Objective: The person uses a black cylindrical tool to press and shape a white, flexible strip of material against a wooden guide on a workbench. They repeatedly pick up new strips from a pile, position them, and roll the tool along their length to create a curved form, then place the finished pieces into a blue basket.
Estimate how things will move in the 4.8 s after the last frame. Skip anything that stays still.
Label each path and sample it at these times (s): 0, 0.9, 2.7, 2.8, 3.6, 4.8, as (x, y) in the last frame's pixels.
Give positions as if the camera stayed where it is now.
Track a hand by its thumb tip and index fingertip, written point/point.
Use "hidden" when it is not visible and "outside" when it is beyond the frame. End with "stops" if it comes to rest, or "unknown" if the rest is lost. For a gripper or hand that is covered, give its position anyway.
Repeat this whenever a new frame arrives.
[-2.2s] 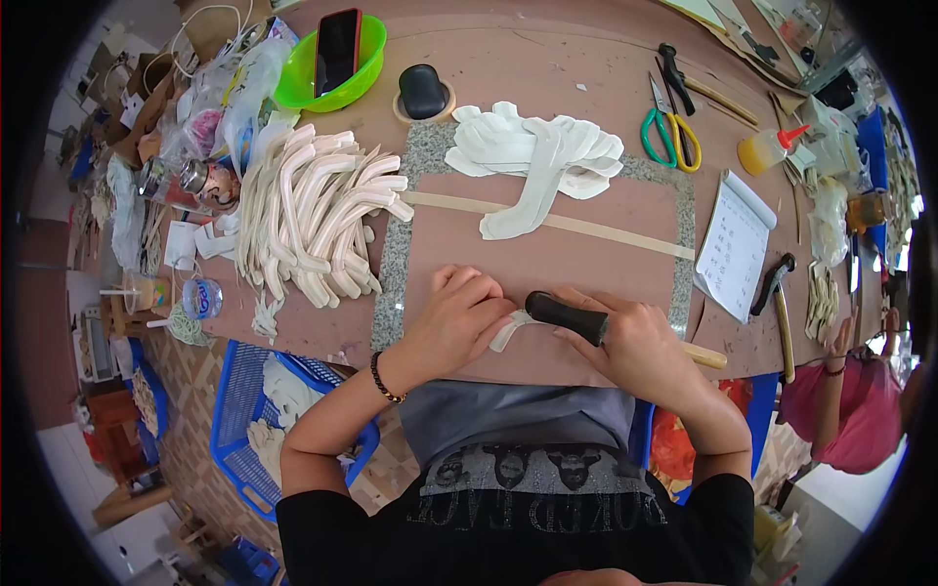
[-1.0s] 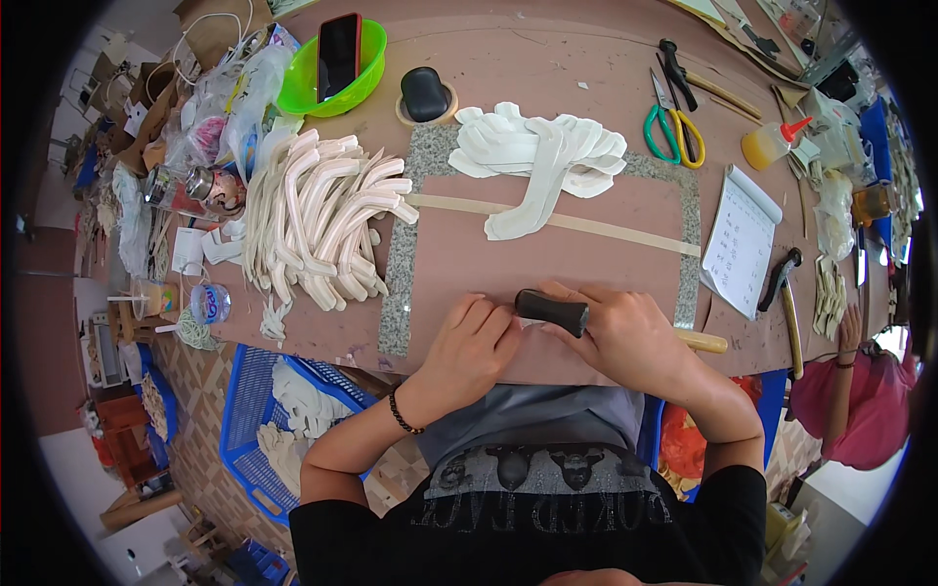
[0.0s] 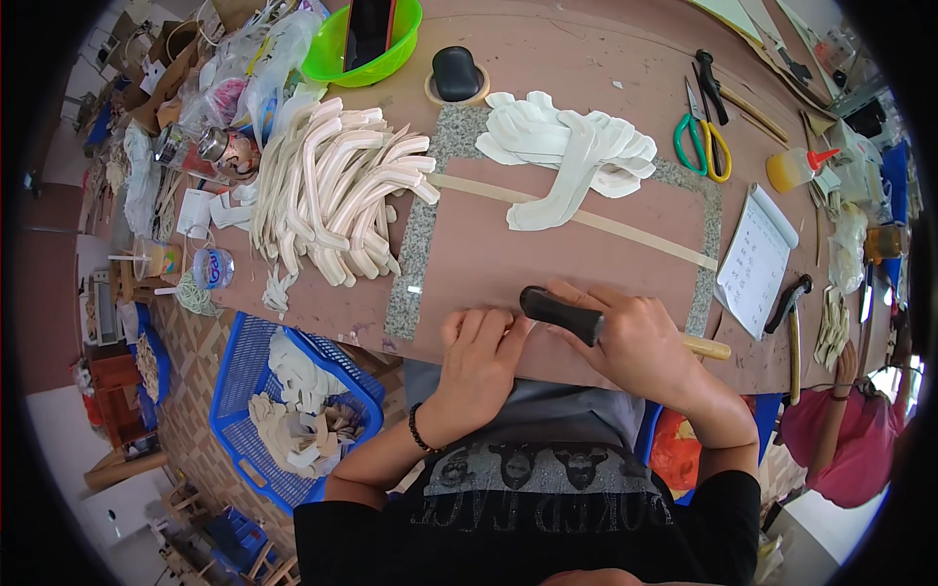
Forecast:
black-headed hammer with wooden handle: (576, 318) (572, 338) (665, 264) (664, 261) (607, 200) (669, 345)
curved white leather strip: (573, 179) (573, 179) (586, 140) (586, 138) (572, 125) (514, 312)
left hand: (515, 342)/(524, 321) (518, 357)/(520, 332) (579, 159)/(567, 136) (579, 159)/(568, 136) (550, 120)/(560, 102) (586, 342)/(600, 319)
right hand: (575, 327)/(556, 283) (581, 339)/(544, 295) (649, 289)/(652, 265) (650, 288)/(653, 263) (592, 239)/(587, 220) (644, 357)/(651, 309)

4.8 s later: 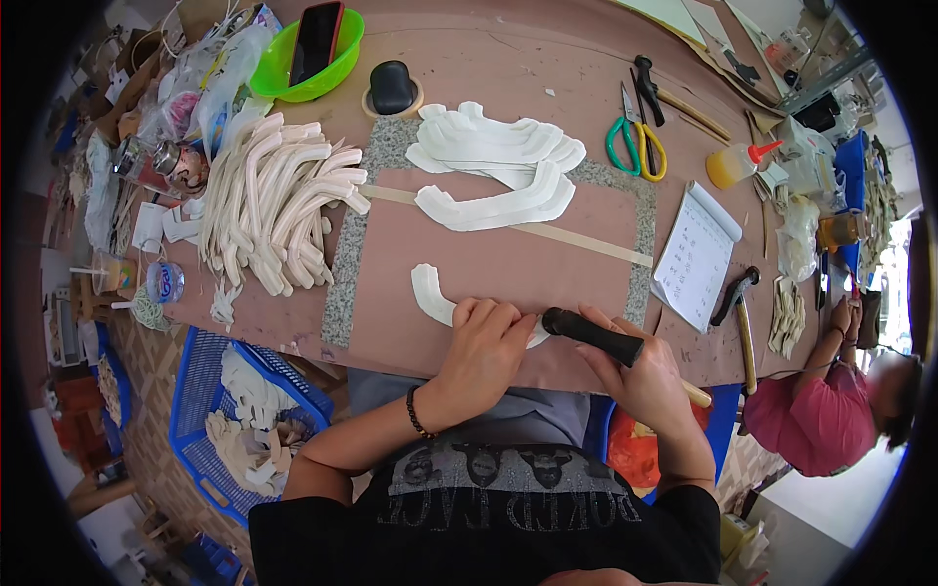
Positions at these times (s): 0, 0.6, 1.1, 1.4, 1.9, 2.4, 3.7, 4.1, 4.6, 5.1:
black-headed hammer with wooden handle: (605, 340) (614, 340) (612, 320) (617, 310) (612, 296) (590, 332) (545, 366) (563, 361) (555, 368) (550, 370)
curved white leather strip: (447, 315) (468, 309) (451, 312) (461, 323) (553, 301) (537, 313) (492, 339) (535, 304) (511, 333) (530, 308)
left hand: (522, 342)/(534, 318) (513, 357)/(525, 329) (513, 339)/(524, 322) (530, 336)/(535, 317) (535, 321)/(542, 301) (514, 345)/(523, 313) (469, 370)/(479, 351) (489, 362)/(500, 343) (471, 366)/(487, 347) (455, 358)/(472, 341)
right hand: (580, 353)/(584, 306) (588, 354)/(585, 292) (607, 336)/(602, 270) (598, 323)/(595, 265) (604, 315)/(598, 257) (589, 333)/(578, 276) (544, 359)/(525, 309) (564, 356)/(544, 305) (553, 365)/(540, 316) (558, 378)/(526, 324)

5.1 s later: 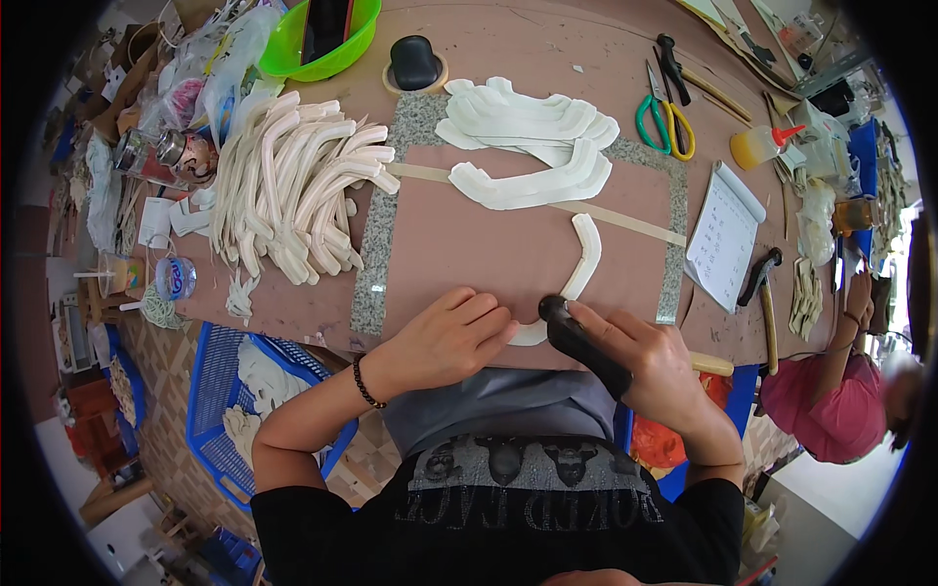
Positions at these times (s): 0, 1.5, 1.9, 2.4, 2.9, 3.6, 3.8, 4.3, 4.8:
black-headed hammer with wooden handle: (592, 355) (574, 335) (605, 310) (639, 312) (652, 298) (646, 294) (638, 287) (624, 271) (611, 271)
curved white leather strip: (572, 290) (576, 283) (562, 311) (501, 322) (498, 314) (486, 328) (483, 332) (486, 330) (516, 302)
left hand: (491, 343)/(508, 325) (512, 373)/(515, 346) (529, 295)/(531, 261) (560, 279)/(571, 270) (557, 284)/(563, 275) (542, 289)/(558, 275) (535, 288)/(552, 274) (530, 287)/(548, 274) (532, 279)/(537, 264)
right hand: (599, 362)/(569, 307) (551, 349)/(531, 292) (601, 318)/(587, 268) (618, 324)/(621, 279) (639, 310)/(637, 261) (621, 305)/(623, 256) (621, 300)/(619, 252) (613, 288)/(607, 240) (602, 287)/(596, 240)

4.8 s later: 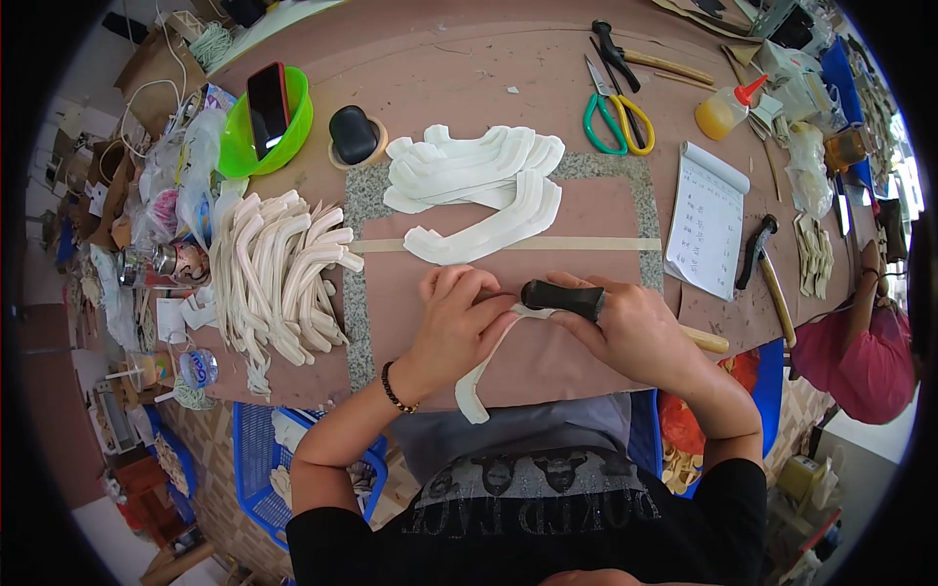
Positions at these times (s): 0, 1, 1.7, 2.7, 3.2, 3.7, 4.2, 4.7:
black-headed hammer with wooden handle: (576, 300) (560, 300) (554, 308) (578, 308) (559, 330) (550, 325) (524, 329) (538, 331)
curved white leather strip: (495, 344) (519, 314) (515, 320) (522, 319) (500, 326) (493, 329) (477, 337) (485, 338)
left hand: (508, 318)/(507, 304) (501, 330)/(507, 313) (499, 338)/(502, 319) (494, 351)/(513, 322) (477, 360)/(495, 328) (466, 369)/(477, 337) (459, 364)/(463, 348) (470, 353)/(473, 343)
right hand: (569, 318)/(554, 272) (559, 315)/(541, 271) (552, 320)/(533, 277) (583, 323)/(558, 281) (556, 339)/(535, 295) (557, 332)/(509, 290) (535, 337)/(487, 305) (532, 352)/(513, 307)

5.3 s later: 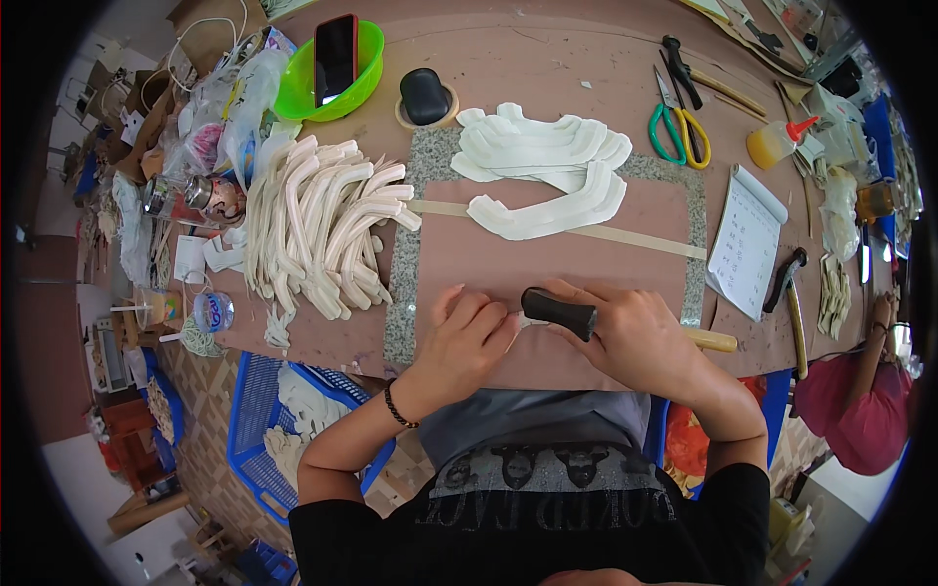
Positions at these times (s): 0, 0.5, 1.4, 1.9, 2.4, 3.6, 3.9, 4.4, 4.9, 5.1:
black-headed hammer with wooden handle: (572, 315) (560, 313) (556, 325) (556, 310) (560, 323) (554, 322) (549, 328) (540, 347) (638, 261) (667, 255)
curved white leather strip: (525, 322) (519, 324) (514, 333) (519, 324) (510, 326) (511, 332) (509, 337) (542, 306) (567, 303) (575, 320)
left hand: (502, 340)/(511, 321) (503, 336)/(502, 318) (505, 344)/(509, 328) (500, 354)/(508, 334) (501, 352)/(508, 332) (519, 378)/(510, 347) (521, 378)/(510, 349) (523, 384)/(512, 353) (556, 323)/(548, 310) (553, 327)/(548, 319)
right hand: (566, 329)/(551, 286) (554, 331)/(541, 289) (552, 334)/(533, 290) (560, 329)/(530, 287) (558, 332)/(527, 291) (563, 337)/(516, 292) (557, 342)/(511, 300) (545, 356)/(503, 315) (621, 289)/(626, 274) (657, 279)/(662, 273)

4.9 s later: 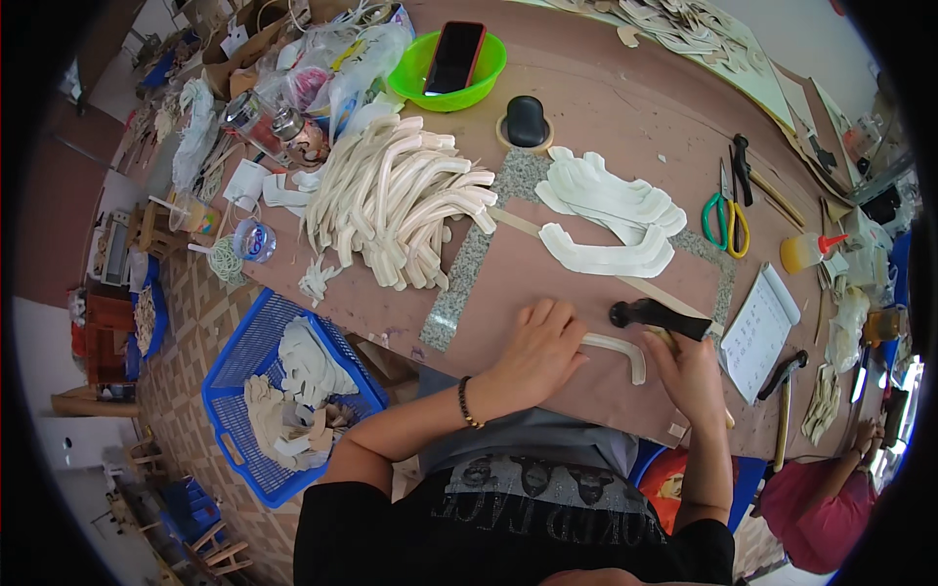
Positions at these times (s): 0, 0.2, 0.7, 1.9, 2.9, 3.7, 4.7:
black-headed hammer with wooden handle: (665, 319) (689, 322) (685, 333) (640, 300) (663, 313) (704, 365) (683, 363)
curved white leather strip: (605, 259) (605, 259) (605, 259) (571, 268) (542, 262) (546, 339) (551, 345)
left hand: (580, 355)/(578, 341) (576, 359)/(575, 350) (554, 276)/(551, 253) (550, 229)/(563, 225) (546, 252)/(561, 277) (620, 344)/(626, 331) (623, 345)/(630, 321)
right hand: (646, 340)/(652, 328) (676, 340)/(681, 338) (669, 350)/(671, 331) (629, 307)/(635, 274) (647, 330)/(656, 293) (684, 369)/(701, 337) (675, 380)/(681, 326)

